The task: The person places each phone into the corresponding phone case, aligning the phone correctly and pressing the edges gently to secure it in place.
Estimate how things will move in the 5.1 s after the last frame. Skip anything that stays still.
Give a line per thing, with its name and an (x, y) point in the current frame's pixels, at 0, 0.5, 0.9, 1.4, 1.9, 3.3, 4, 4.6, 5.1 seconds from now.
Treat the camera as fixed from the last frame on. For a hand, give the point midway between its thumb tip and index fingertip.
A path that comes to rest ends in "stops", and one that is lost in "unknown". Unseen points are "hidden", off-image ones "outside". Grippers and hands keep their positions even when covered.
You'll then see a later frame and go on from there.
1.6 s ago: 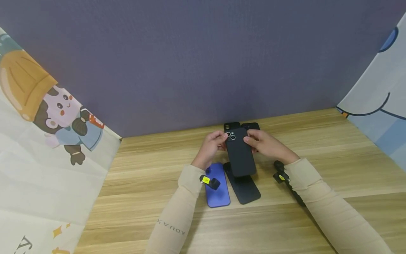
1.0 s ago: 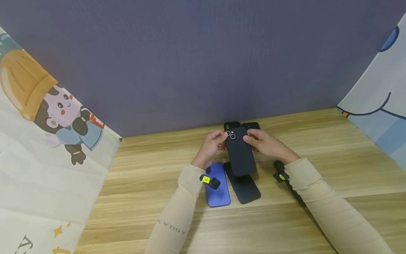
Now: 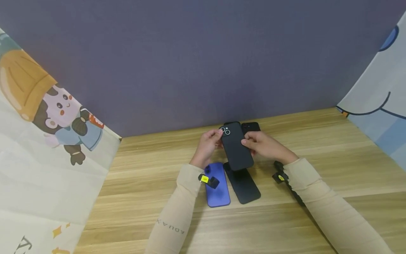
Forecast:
phone in black case with silver camera rings: (237, 146) (238, 144) (239, 142) (239, 141) (239, 140) (239, 140) (239, 140) (244, 137) (261, 133)
left hand: (226, 133) (229, 135) (234, 141) (234, 143) (235, 142) (233, 139) stops
right hand: (246, 144) (247, 142) (248, 141) (249, 140) (250, 139) (249, 141) (250, 141) (256, 137) (273, 133)

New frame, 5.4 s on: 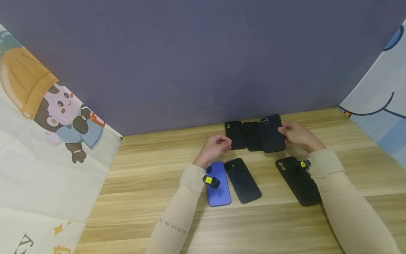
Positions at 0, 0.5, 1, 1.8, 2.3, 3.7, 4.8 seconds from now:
phone in black case with silver camera rings: (272, 133) (276, 138) (276, 138) (262, 142) (260, 142) stops
blue phone: (218, 184) (218, 184) (218, 184) (218, 184) (218, 184) (218, 184) (202, 173)
empty black phone case: (235, 135) (235, 135) (235, 135) (222, 138) (221, 138) stops
black phone in black case: (253, 136) (253, 136) (253, 136) (241, 140) (236, 135) stops
left hand: (233, 143) (235, 146) (238, 149) (230, 147) (229, 147) (221, 166) (209, 164)
right hand: (285, 132) (286, 135) (287, 133) (272, 138) (271, 139) (241, 144) (225, 154)

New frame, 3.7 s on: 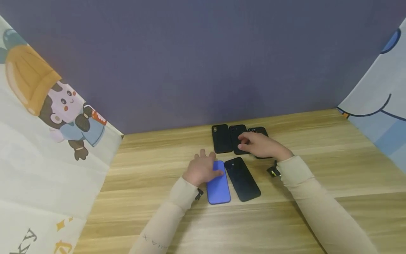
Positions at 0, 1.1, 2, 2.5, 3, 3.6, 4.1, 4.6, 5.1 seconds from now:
blue phone: (218, 182) (202, 171) (202, 171) (201, 171) (201, 170) (202, 167) (205, 165) (206, 157) (208, 149)
empty black phone case: (222, 138) (222, 138) (216, 141) (215, 141) (216, 140) (223, 139) (231, 135) (232, 131) (232, 131)
left hand: (221, 165) (209, 163) (206, 160) (204, 160) (202, 159) (200, 157) (203, 160) (203, 152) (204, 146)
right hand: (240, 143) (225, 153) (219, 144) (220, 142) (223, 143) (233, 143) (242, 140) (242, 136) (243, 131)

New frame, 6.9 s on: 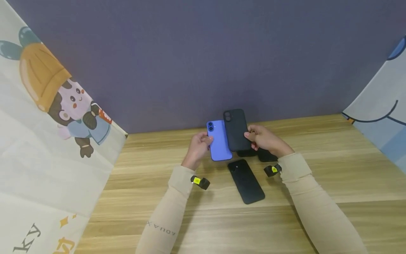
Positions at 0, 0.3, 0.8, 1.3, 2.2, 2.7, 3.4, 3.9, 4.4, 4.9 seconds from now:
empty black phone case: (237, 130) (236, 130) (234, 132) (233, 132) (231, 134) (231, 135) (231, 136) stops
right hand: (251, 136) (250, 137) (247, 138) (246, 138) (244, 139) (244, 140) (243, 141) stops

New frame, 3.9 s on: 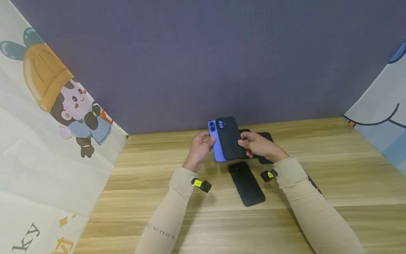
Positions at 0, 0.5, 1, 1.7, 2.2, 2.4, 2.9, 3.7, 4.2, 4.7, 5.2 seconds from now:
right hand: (244, 143) (243, 144) (242, 144) (243, 144) (243, 145) (243, 145) (242, 145) (241, 146) (238, 147) stops

